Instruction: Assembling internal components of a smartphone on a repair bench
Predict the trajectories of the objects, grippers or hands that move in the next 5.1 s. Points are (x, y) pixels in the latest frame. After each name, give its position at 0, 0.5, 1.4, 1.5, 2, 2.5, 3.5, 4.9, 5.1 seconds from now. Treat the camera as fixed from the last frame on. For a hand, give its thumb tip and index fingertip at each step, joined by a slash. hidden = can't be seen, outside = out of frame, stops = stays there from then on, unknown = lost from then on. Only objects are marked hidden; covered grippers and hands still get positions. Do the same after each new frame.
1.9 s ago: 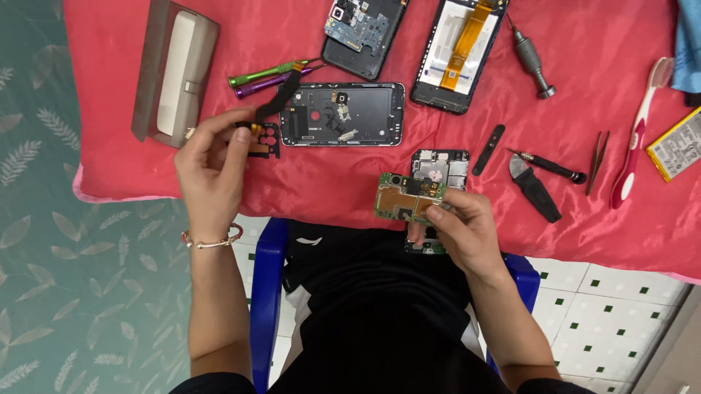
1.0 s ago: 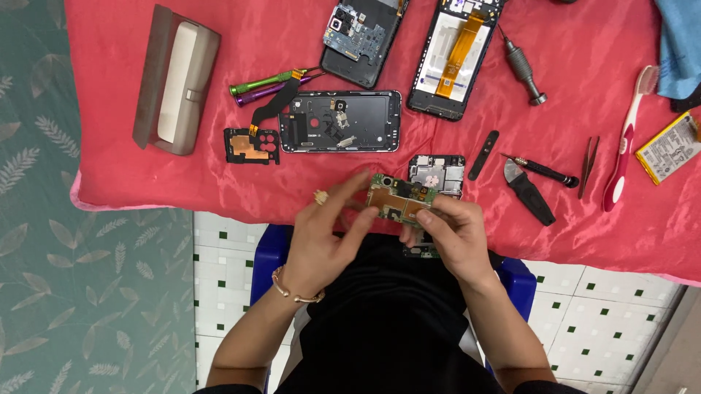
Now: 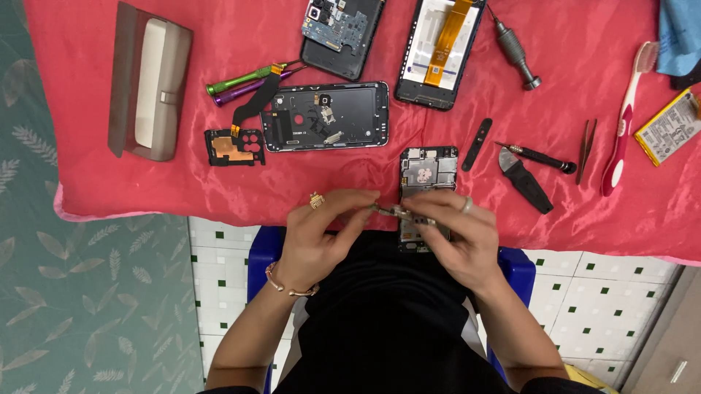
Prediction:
green motherboard with copper shield: (403, 214) (392, 223) (398, 234) (398, 236) (405, 243) (415, 215) (421, 226) (424, 169) (426, 169)
left hand: (371, 209)/(374, 195) (363, 211)/(368, 209) (367, 229)/(374, 231) (365, 230)/(373, 232) (373, 230)/(379, 226) (390, 218)/(383, 214) (399, 233)/(398, 228) (398, 181)/(398, 176) (401, 178)/(401, 173)
right hand: (410, 217)/(405, 203) (420, 230)/(399, 218) (426, 231)/(402, 230) (425, 234)/(403, 231) (429, 240)/(413, 235) (442, 212)/(437, 209) (434, 223)/(436, 210) (458, 186)/(456, 180) (454, 194)/(453, 189)

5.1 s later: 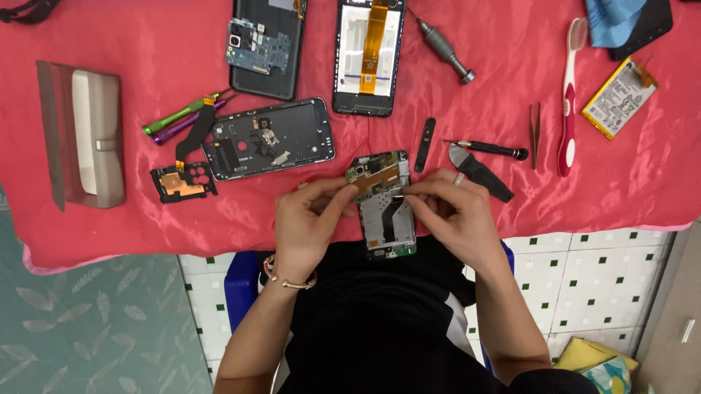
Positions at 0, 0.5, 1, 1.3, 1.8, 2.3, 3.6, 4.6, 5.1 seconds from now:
green motherboard with copper shield: (375, 176) (383, 179) (384, 176) (383, 177) (384, 176) (384, 175) (386, 178) (391, 225) (395, 239)
open phone chassis with black flex cable: (384, 205) (387, 204) (387, 204) (387, 204) (387, 205) (386, 205) (388, 204) (391, 225) (395, 238)
left hand: (352, 189)/(352, 184) (359, 183)/(359, 179) (358, 181)/(356, 172) (354, 181)/(354, 173) (361, 183)/(358, 175) (359, 183)/(355, 174) (369, 195)/(349, 166) (372, 232)/(369, 213) (381, 243)/(383, 228)
right hand: (405, 198)/(403, 193) (408, 191)/(411, 177) (407, 193)/(409, 171) (404, 196)/(408, 171) (405, 197)/(409, 174) (405, 199)/(407, 175) (413, 187)/(415, 176) (405, 235)/(412, 213) (405, 242)/(409, 228)

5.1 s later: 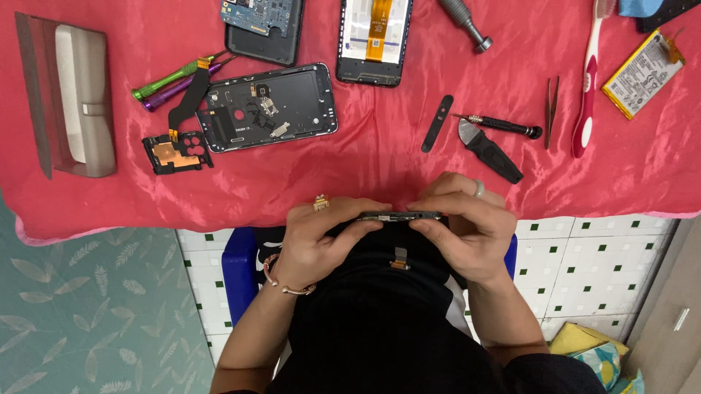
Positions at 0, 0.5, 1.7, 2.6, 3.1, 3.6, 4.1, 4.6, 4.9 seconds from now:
green motherboard with copper shield: (399, 218) (399, 225) (369, 203) (358, 203) (385, 171) (378, 173) (375, 180) (376, 189) (373, 191)
open phone chassis with black flex cable: (399, 217) (399, 224) (373, 216) (375, 228) (392, 200) (384, 206) (381, 210) (380, 213) (376, 214)
left hand: (384, 221)/(386, 206) (383, 225)/(383, 212) (369, 201)/(363, 191) (379, 203)/(364, 184) (375, 199)/(362, 185) (378, 194)/(379, 180) (377, 198)/(378, 190) (392, 212)/(379, 191) (383, 209)/(376, 191)
right hand: (410, 220)/(414, 206) (414, 229)/(412, 216) (385, 219)/(390, 196) (387, 222)/(390, 218) (408, 195)/(411, 184) (403, 189)/(401, 183) (414, 196)/(409, 182) (407, 207)/(404, 194) (405, 211)/(399, 202)

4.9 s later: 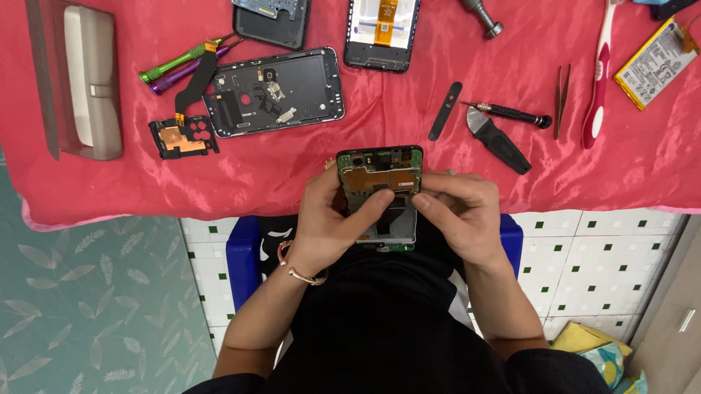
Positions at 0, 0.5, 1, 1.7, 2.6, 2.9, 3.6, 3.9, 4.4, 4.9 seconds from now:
green motherboard with copper shield: (380, 175) (380, 177) (382, 174) (383, 154) (385, 164) (381, 171) (383, 170) (385, 167) (394, 175) (398, 186)
open phone chassis with black flex cable: (383, 198) (383, 200) (383, 199) (383, 187) (387, 193) (385, 198) (387, 200) (389, 200) (394, 198) (397, 205)
left hand: (390, 192)/(384, 174) (384, 199)/(380, 173) (392, 202)/(381, 165) (387, 187)/(375, 156) (394, 204)/(392, 202) (396, 211)/(394, 205) (399, 212)/(398, 205) (402, 207)/(399, 203) (398, 210)/(406, 212) (404, 214)/(411, 220)
right hand: (412, 196)/(407, 187) (418, 200)/(412, 187) (417, 198)/(408, 183) (408, 186)/(420, 177) (425, 188)/(436, 175) (421, 191)/(436, 174) (422, 192)/(436, 175) (423, 189)/(436, 172) (421, 184)/(430, 176) (421, 189)/(432, 186)

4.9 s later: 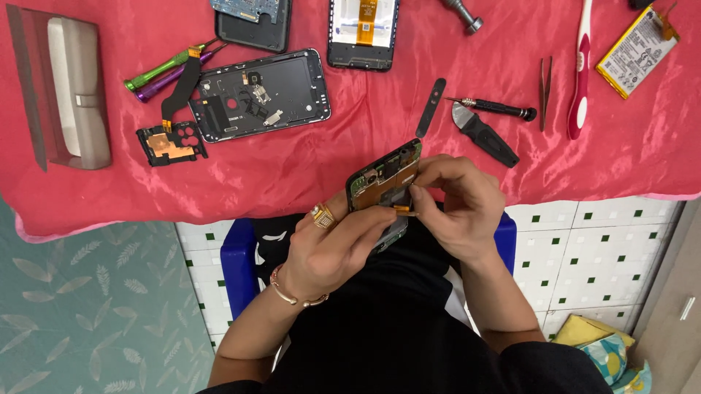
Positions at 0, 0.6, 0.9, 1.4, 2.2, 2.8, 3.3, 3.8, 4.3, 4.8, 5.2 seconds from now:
green motherboard with copper shield: (384, 181) (385, 182) (386, 182) (388, 187) (389, 198) (386, 203) (395, 212) (400, 215) (390, 202) (370, 182) (365, 173)
open phone chassis with black flex cable: (384, 200) (384, 202) (386, 203) (386, 208) (388, 215) (386, 220) (393, 215) (399, 215) (389, 208) (366, 205) (361, 200)
left hand: (390, 208)/(397, 214) (389, 210)/(394, 213) (389, 213)/(392, 218) (388, 217)/(391, 222) (383, 233)/(392, 234) (384, 238)/(389, 239) (378, 250)/(395, 247) (379, 241)/(397, 243) (373, 236)/(382, 235) (374, 205)/(376, 206) (371, 197)/(368, 195)
right hand: (408, 184)/(419, 180) (406, 190)/(419, 186) (418, 194)/(429, 184) (422, 192)/(433, 174) (422, 200)/(441, 180) (420, 209)/(436, 186) (419, 212)/(431, 187) (419, 213)/(428, 189) (416, 209)/(429, 185) (402, 206)/(410, 187) (383, 199)/(396, 178)

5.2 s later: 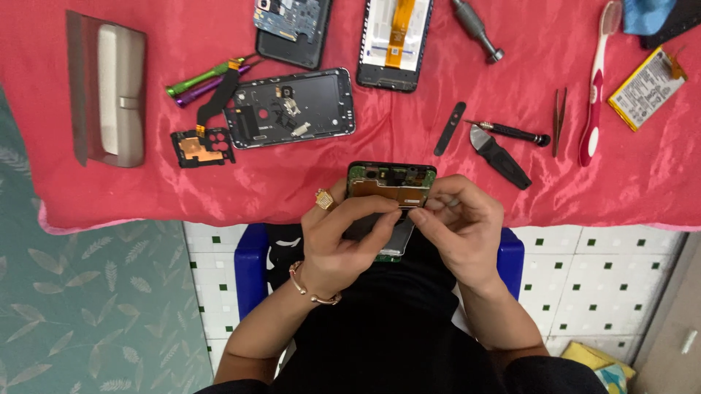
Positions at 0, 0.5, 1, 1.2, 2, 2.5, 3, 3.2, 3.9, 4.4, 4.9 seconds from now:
green motherboard with copper shield: (390, 186) (386, 172) (388, 178) (387, 178) (387, 175) (392, 195) (392, 213) (392, 212) (382, 189) (375, 158) (383, 159)
open phone chassis with black flex cable: (384, 211) (380, 199) (384, 202) (383, 202) (385, 204) (390, 212) (390, 219) (391, 219) (379, 207) (379, 191) (386, 195)
left hand: (396, 208)/(396, 206) (395, 196)/(350, 145) (395, 196)/(360, 139) (401, 200)/(367, 149) (394, 204)/(375, 166) (390, 218)/(373, 178) (399, 224)/(381, 194) (398, 225)/(382, 197) (390, 205)/(374, 177) (363, 167)/(360, 135) (370, 169)/(375, 138)
right hand: (403, 211)/(417, 192) (398, 194)/(412, 182) (401, 195)/(418, 185) (401, 195)/(418, 185) (414, 189)/(431, 175) (413, 201)/(418, 202) (411, 220)/(444, 195) (410, 222)/(427, 206) (403, 202)/(421, 200) (392, 173)/(400, 153) (389, 176)/(391, 162)

